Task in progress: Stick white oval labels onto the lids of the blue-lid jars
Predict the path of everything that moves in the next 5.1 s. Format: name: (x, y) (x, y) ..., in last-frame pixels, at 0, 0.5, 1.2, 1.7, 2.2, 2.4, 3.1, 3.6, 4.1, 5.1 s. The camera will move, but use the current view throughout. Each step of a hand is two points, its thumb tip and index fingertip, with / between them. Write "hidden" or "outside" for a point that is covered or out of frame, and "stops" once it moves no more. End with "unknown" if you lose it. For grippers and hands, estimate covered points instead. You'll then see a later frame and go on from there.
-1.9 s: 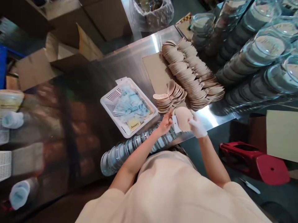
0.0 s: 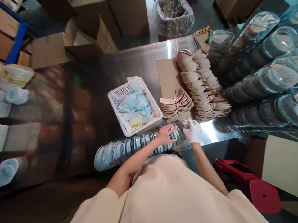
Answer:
beige adhesive bra pad pair: (173, 98) (173, 98) (172, 98) (173, 101) (179, 122) (182, 131) (180, 147) hidden hidden hidden
beige adhesive bra pad pair: hidden hidden hidden hidden hidden (169, 109) (169, 109) (169, 109) (169, 109) (163, 133)
small white and blue sachet: hidden hidden (139, 107) (150, 113) (162, 117) (175, 129) (173, 150) hidden hidden hidden
left hand: (175, 141)/(176, 128) (177, 139)/(177, 127) (147, 108)/(147, 106) (147, 113)/(153, 114) (169, 122)/(163, 113) (168, 131)/(169, 126) (166, 145)/(169, 143) (165, 145)/(165, 143) (166, 142)/(168, 139) (145, 116)/(142, 117)
right hand: (184, 127)/(188, 120) (189, 112)/(188, 110) (165, 106)/(167, 105) (169, 106)/(170, 104) unknown

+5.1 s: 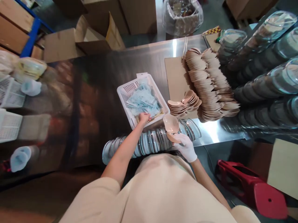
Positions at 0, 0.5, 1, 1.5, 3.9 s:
beige adhesive bra pad pair: (172, 129) (173, 140) (180, 127) hidden hidden
small white and blue sachet: (148, 116) (174, 126) (184, 119) hidden hidden
left hand: (153, 113)/(149, 113) (167, 130)/(164, 131) (169, 131)/(168, 126) (163, 144)/(166, 128) (155, 150)/(159, 143)
right hand: (174, 143)/(173, 141) (174, 153)/(177, 151) (182, 124)/(188, 116) (163, 138)/(163, 131) unknown

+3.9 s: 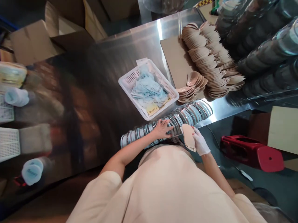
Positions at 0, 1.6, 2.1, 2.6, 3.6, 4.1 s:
beige adhesive bra pad pair: (188, 84) (190, 80) (182, 114) (184, 111) (170, 141) hidden
small white and blue sachet: hidden hidden (152, 93) (174, 110) hidden hidden
left hand: (171, 135)/(173, 128) (166, 104)/(164, 104) (156, 98)/(157, 100) (173, 112)/(173, 111) (161, 135)/(162, 131) (160, 135)/(161, 131)

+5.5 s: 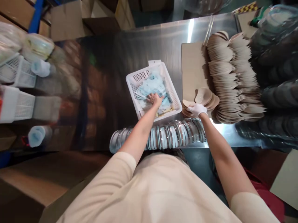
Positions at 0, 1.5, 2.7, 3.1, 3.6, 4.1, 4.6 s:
beige adhesive bra pad pair: (197, 100) (158, 159) hidden hidden hidden hidden hidden
beige adhesive bra pad pair: hidden (191, 103) (191, 103) (194, 101) (173, 129) (163, 140) (144, 142)
small white and blue sachet: hidden hidden hidden hidden (160, 92) (161, 126) (142, 136)
left hand: (163, 96)/(159, 97) (147, 155)/(150, 146) (142, 146)/(147, 138) (157, 114)/(158, 112) (158, 94)/(157, 95) (159, 128)/(157, 127) (140, 139)/(146, 129)
right hand: (187, 108)/(189, 109) (162, 157)/(171, 149) (147, 140)/(149, 133) (189, 105)/(190, 104) (174, 138)/(177, 133) (163, 147)/(163, 138) (148, 142)/(156, 131)

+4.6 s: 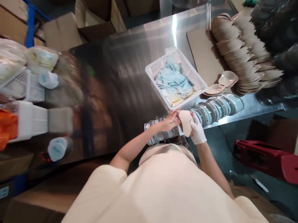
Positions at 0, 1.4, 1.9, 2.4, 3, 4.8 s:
row of clear round plastic cases: (195, 116) (195, 116) (195, 116) (194, 118) (189, 121) (197, 116)
beige adhesive bra pad pair: (221, 84) hidden (227, 83) (190, 129) (162, 133) hidden
beige adhesive bra pad pair: hidden hidden hidden (220, 87) (220, 87) (227, 82)
small white and blue sachet: hidden (179, 87) (194, 95) hidden hidden hidden
left hand: (180, 121)/(182, 112) (183, 93)/(185, 92) (191, 91)/(193, 95) (187, 130)/(178, 117) (156, 136)/(160, 122) (179, 84)/(176, 85)

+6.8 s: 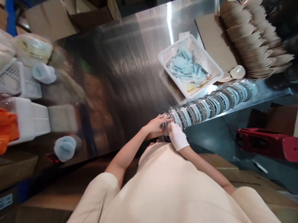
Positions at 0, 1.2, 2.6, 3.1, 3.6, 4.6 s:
row of clear round plastic cases: (205, 108) (204, 109) (208, 108) (200, 111) (196, 110) (198, 111)
left hand: (165, 132)/(172, 120) (190, 125)/(198, 112) (174, 130)/(176, 115) (175, 119)/(175, 108) (246, 102)/(243, 85) (241, 102)/(235, 84)
right hand: (171, 129)/(170, 122) (193, 124)/(191, 121) (183, 128)/(185, 121) (226, 125)/(224, 122) (237, 106)/(233, 104) unknown

